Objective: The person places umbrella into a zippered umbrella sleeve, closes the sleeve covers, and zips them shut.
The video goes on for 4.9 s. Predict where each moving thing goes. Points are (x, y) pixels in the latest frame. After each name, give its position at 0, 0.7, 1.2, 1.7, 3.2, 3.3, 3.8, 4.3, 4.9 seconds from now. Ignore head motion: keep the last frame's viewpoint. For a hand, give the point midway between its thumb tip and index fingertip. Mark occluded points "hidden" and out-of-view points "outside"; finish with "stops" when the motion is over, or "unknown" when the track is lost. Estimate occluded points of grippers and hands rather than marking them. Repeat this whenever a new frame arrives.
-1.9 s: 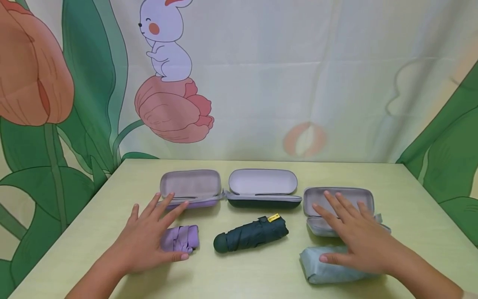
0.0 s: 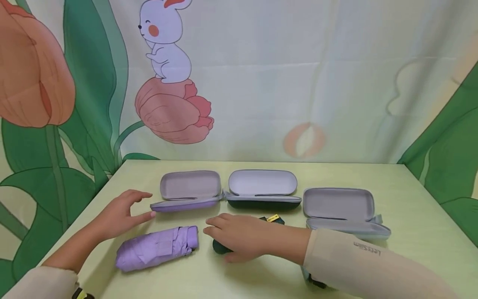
purple folded umbrella: (158, 248) (158, 248) (155, 248) (159, 247) (172, 245) (175, 240) (181, 213) (184, 201) (184, 208)
left hand: (159, 198) (161, 186) (162, 179) (169, 177) (161, 175) stops
right hand: (213, 232) (185, 234) (176, 234) (180, 236) (192, 228) (195, 224) (200, 204) (199, 197) (194, 201)

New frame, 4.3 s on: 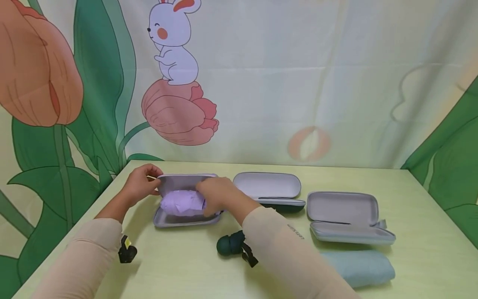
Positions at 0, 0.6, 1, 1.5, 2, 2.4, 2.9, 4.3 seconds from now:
purple zippered umbrella case: (188, 199) (192, 198) (193, 199) (193, 199) (192, 199) (192, 201) (192, 202) (188, 213)
left hand: (165, 176) (167, 174) (169, 174) (170, 174) (172, 176) (170, 180) (170, 185) (169, 203)
right hand: (203, 198) (198, 203) (198, 204) (199, 203) (204, 198) (213, 180) (216, 182) (212, 208)

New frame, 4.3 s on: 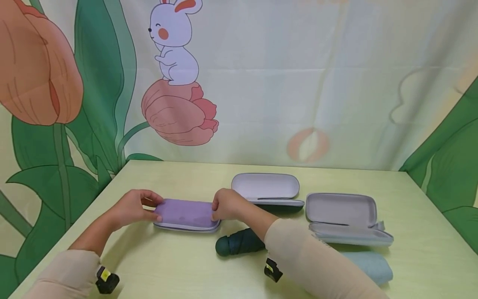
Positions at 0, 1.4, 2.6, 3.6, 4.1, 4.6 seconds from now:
purple zippered umbrella case: (187, 213) (186, 218) (187, 205) (201, 181) (201, 180) (203, 185)
left hand: (168, 203) (178, 208) (181, 186) (196, 180) (196, 182) (198, 185)
right hand: (211, 208) (218, 197) (206, 199) (210, 191) (209, 191) (219, 185)

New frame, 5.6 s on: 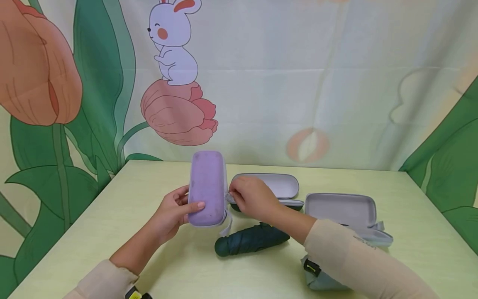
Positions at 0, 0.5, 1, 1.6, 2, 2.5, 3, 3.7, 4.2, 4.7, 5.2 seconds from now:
purple zippered umbrella case: (208, 189) (208, 193) (209, 197) (208, 193) (207, 190) (204, 193) (198, 194) (201, 193) (203, 183) (200, 178) (199, 177)
left hand: (202, 188) (202, 192) (202, 194) (194, 187) (188, 184) (185, 183) (181, 184) (183, 179) (182, 172) (176, 165) (184, 166)
right hand: (226, 189) (228, 184) (234, 178) (240, 176) (242, 177) (242, 177) (238, 177) (238, 184) (239, 184) (232, 185) (230, 189)

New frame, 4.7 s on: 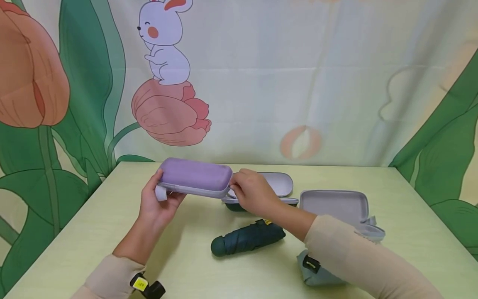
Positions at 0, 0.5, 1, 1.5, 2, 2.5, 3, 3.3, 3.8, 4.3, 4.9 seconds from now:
purple zippered umbrella case: (195, 178) (193, 177) (190, 177) (191, 180) (195, 185) (199, 186) (199, 180) (201, 179) (205, 176) (207, 180) (210, 178)
left hand: (169, 165) (178, 166) (175, 167) (175, 170) (180, 171) (186, 173) (192, 176) (190, 176) (199, 179) (201, 182) (199, 184)

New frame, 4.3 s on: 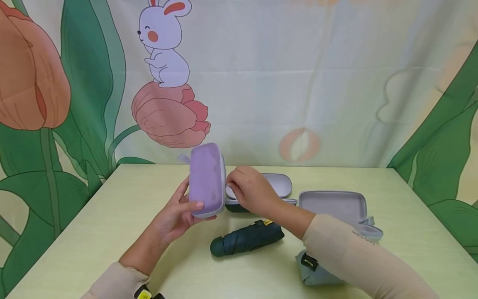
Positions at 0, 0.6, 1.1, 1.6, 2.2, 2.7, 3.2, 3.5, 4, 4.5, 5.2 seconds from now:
purple zippered umbrella case: (207, 180) (209, 179) (210, 178) (210, 180) (208, 184) (204, 191) (200, 200) (202, 208) (197, 208) (187, 208) (170, 204)
left hand: (201, 183) (198, 184) (196, 183) (191, 183) (183, 184) (179, 188) (175, 192) (178, 192) (176, 190) (167, 190) (155, 186)
right hand: (224, 181) (227, 177) (229, 174) (234, 172) (241, 168) (240, 171) (235, 173) (230, 180) (231, 184) (246, 189) (271, 204)

